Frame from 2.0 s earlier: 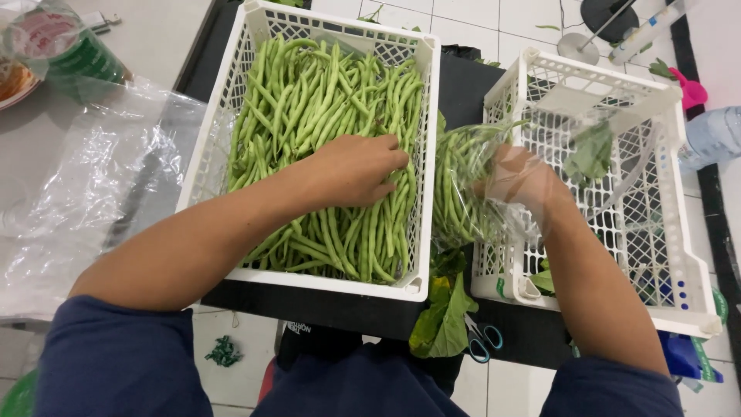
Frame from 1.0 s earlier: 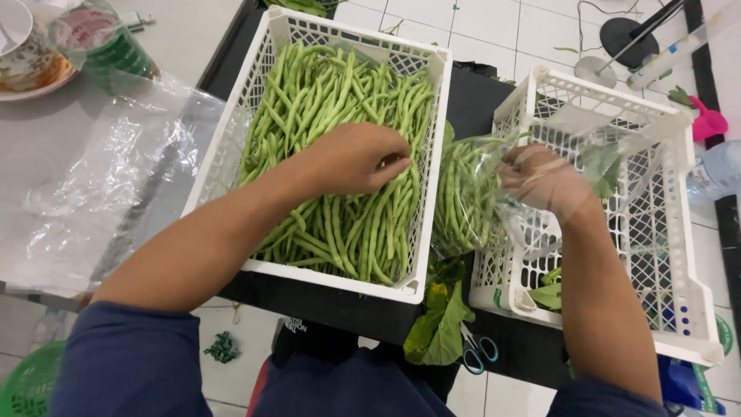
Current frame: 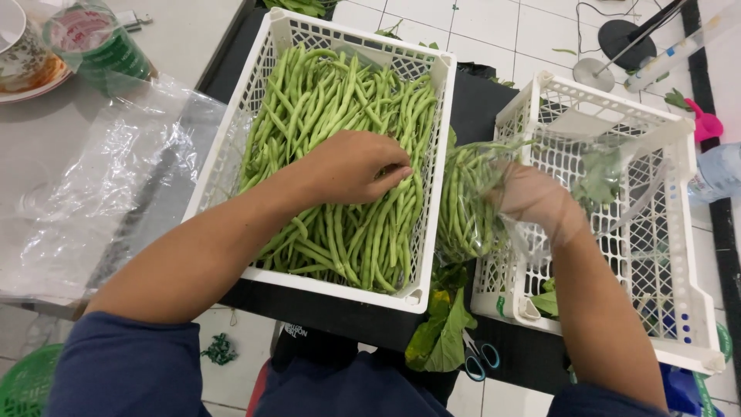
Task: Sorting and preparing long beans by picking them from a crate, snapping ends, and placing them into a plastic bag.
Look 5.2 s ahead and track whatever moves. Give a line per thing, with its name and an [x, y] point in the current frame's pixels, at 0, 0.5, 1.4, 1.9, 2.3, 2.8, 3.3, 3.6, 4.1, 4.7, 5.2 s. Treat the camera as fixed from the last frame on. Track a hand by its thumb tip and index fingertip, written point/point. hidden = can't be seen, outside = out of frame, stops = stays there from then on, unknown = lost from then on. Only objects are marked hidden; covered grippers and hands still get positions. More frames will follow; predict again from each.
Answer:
single thin green bean: hidden hidden hidden hidden hidden [527, 169] [533, 150] [542, 152] [589, 160] [688, 139] [587, 151]
narrow green leaf: hidden hidden hidden hidden hidden hidden hidden [507, 209] [532, 202] [592, 204] [655, 155]
right hand: [486, 197]/[490, 184] [477, 201]/[486, 173] [470, 207]/[485, 191] [488, 202]/[505, 183] [505, 186]/[516, 164] [521, 197]/[528, 161] [532, 177]/[528, 154] [541, 173]/[542, 160] [593, 173]/[573, 165] [693, 147]/[667, 149] [726, 138]/[699, 155]

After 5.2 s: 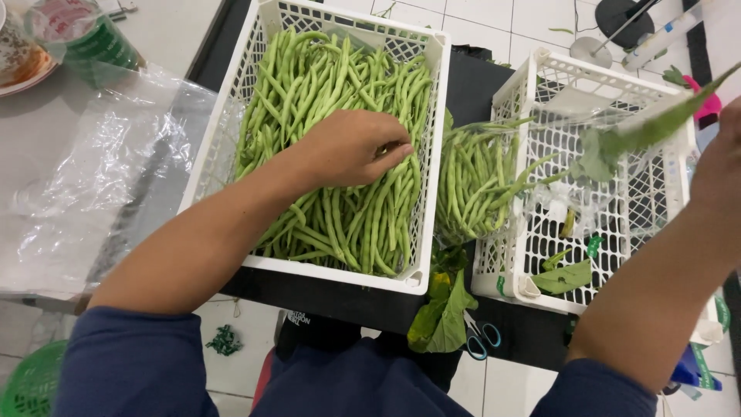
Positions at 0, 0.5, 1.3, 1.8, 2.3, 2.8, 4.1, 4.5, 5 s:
single thin green bean: [586, 121] [472, 138] [445, 146] [417, 115] [402, 108] hidden hidden hidden hidden
narrow green leaf: [654, 127] [549, 135] [614, 291] [614, 291] [614, 291] hidden hidden hidden hidden
left hand: [408, 150]/[400, 159] [431, 184]/[456, 154] [421, 155]/[444, 114] [425, 151]/[445, 125] [425, 144]/[441, 130] [396, 106]/[409, 98] [355, 130]/[366, 78] [359, 130]/[366, 93] [357, 129]/[363, 99]
right hand: [727, 106]/[699, 125] [479, 158]/[463, 147] [457, 175]/[451, 155] [424, 149]/[429, 135] [419, 156]/[433, 138] [682, 108]/[652, 134] [507, 182]/[493, 179] [508, 179]/[489, 183] [501, 179]/[488, 186]

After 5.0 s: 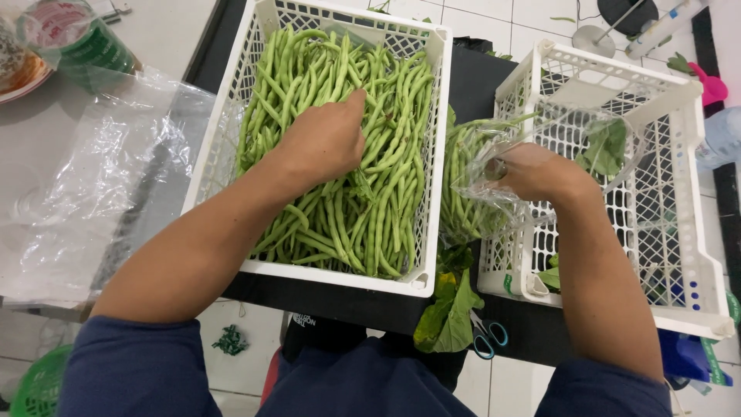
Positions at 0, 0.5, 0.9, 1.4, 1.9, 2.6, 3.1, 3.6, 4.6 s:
clear plastic bag of green beans: [485, 180] [485, 178] [486, 179] [489, 179] [489, 180] [495, 187] [496, 180] [500, 179] [498, 197]
small bunch of green beans: hidden hidden hidden hidden hidden hidden hidden [517, 180] outside
left hand: [355, 131]/[361, 99] [354, 132]/[355, 116] [354, 131]/[353, 128] [363, 131]/[367, 114] [357, 131]/[353, 133] [361, 108]/[355, 87] [371, 114]/[355, 107] [374, 113]/[357, 103] [402, 118]/[407, 83]
right hand: [504, 178]/[490, 185] [498, 186]/[516, 184] [512, 178]/[509, 196] [495, 182]/[503, 206] [504, 188]/[507, 200] [529, 201]/[508, 200] [533, 196]/[507, 185] [521, 187]/[526, 175] [729, 59]/outside

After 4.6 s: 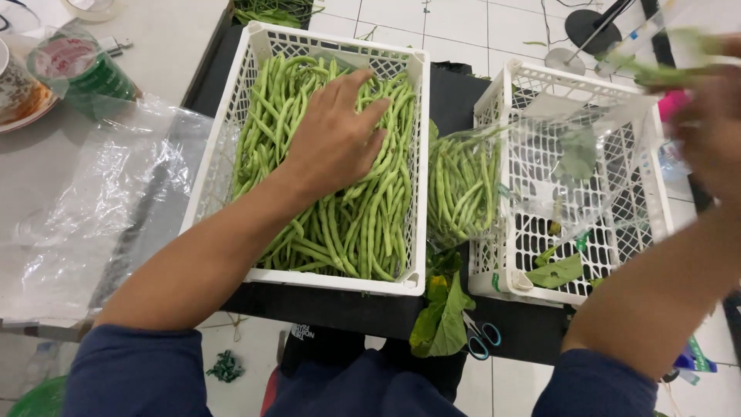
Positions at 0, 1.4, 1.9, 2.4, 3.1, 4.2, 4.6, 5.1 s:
clear plastic bag of green beans: [479, 185] [479, 185] [479, 185] [472, 189] [461, 187] stops
small bunch of green beans: [669, 72] [419, 156] [407, 142] [355, 132] [286, 62] hidden hidden hidden
left hand: [384, 134]/[387, 104] [419, 189]/[411, 174] [404, 160]/[395, 165] [373, 135]/[369, 138] [284, 94]/[295, 82] [318, 96]/[301, 54] [337, 112]/[328, 78] [344, 120]/[344, 107]
right hand: [649, 73]/[660, 51] [416, 165]/[415, 140] [479, 131]/[486, 100] [495, 179]/[491, 168] [473, 190]/[469, 200] [457, 192]/[462, 197] [452, 184]/[467, 194] [450, 190]/[466, 194]

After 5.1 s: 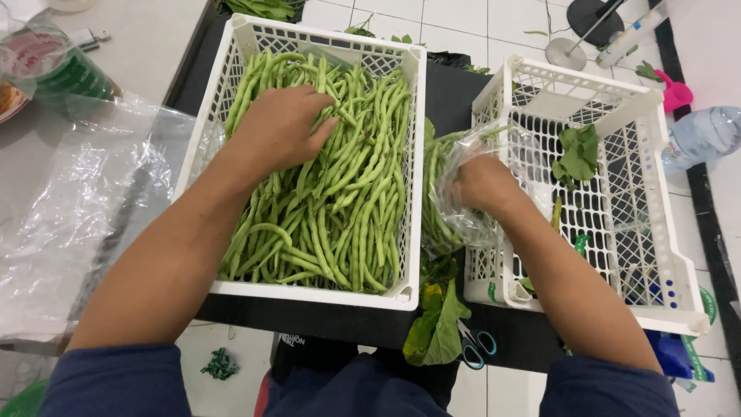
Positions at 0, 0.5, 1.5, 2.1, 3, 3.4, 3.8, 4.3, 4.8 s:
clear plastic bag of green beans: [463, 191] [464, 188] [468, 190] [477, 190] stops
pair of long green beans: hidden hidden hidden hidden [582, 115] [690, 60] [428, 167] [417, 169] [412, 172]
left hand: [333, 120]/[333, 106] [345, 129]/[341, 115] [347, 136]/[343, 119] [348, 135]/[344, 116] [364, 135]/[360, 110] [371, 138]/[371, 113] [419, 199]/[446, 163] [399, 178]/[411, 181] [388, 179]/[412, 184]
right hand: [447, 192]/[464, 196] [430, 193]/[454, 196] [453, 194]/[462, 184] [485, 193]/[485, 187] [608, 106]/[621, 95] [713, 79]/[726, 75] [443, 185]/[446, 174] [438, 173]/[440, 164] [422, 181]/[423, 166]

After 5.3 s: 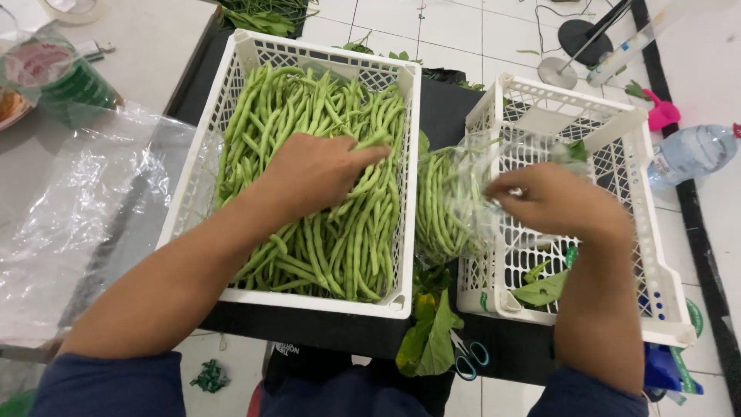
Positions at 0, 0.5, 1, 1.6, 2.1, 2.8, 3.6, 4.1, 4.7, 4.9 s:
left hand: [349, 163]/[390, 150] [330, 155]/[340, 149] [323, 157]/[340, 134] [257, 170]/[280, 114] [248, 224]/[253, 158] [325, 186]/[332, 149] [375, 166]/[367, 165] [370, 170]/[361, 171] stops
right hand: [498, 196]/[481, 202] [438, 217]/[440, 193] [431, 203]/[446, 159] [428, 197]/[448, 156] [441, 206]/[457, 187] [453, 204]/[459, 181] [480, 199]/[476, 202] [446, 194]/[460, 180] [450, 180]/[460, 194] [453, 179]/[465, 194]

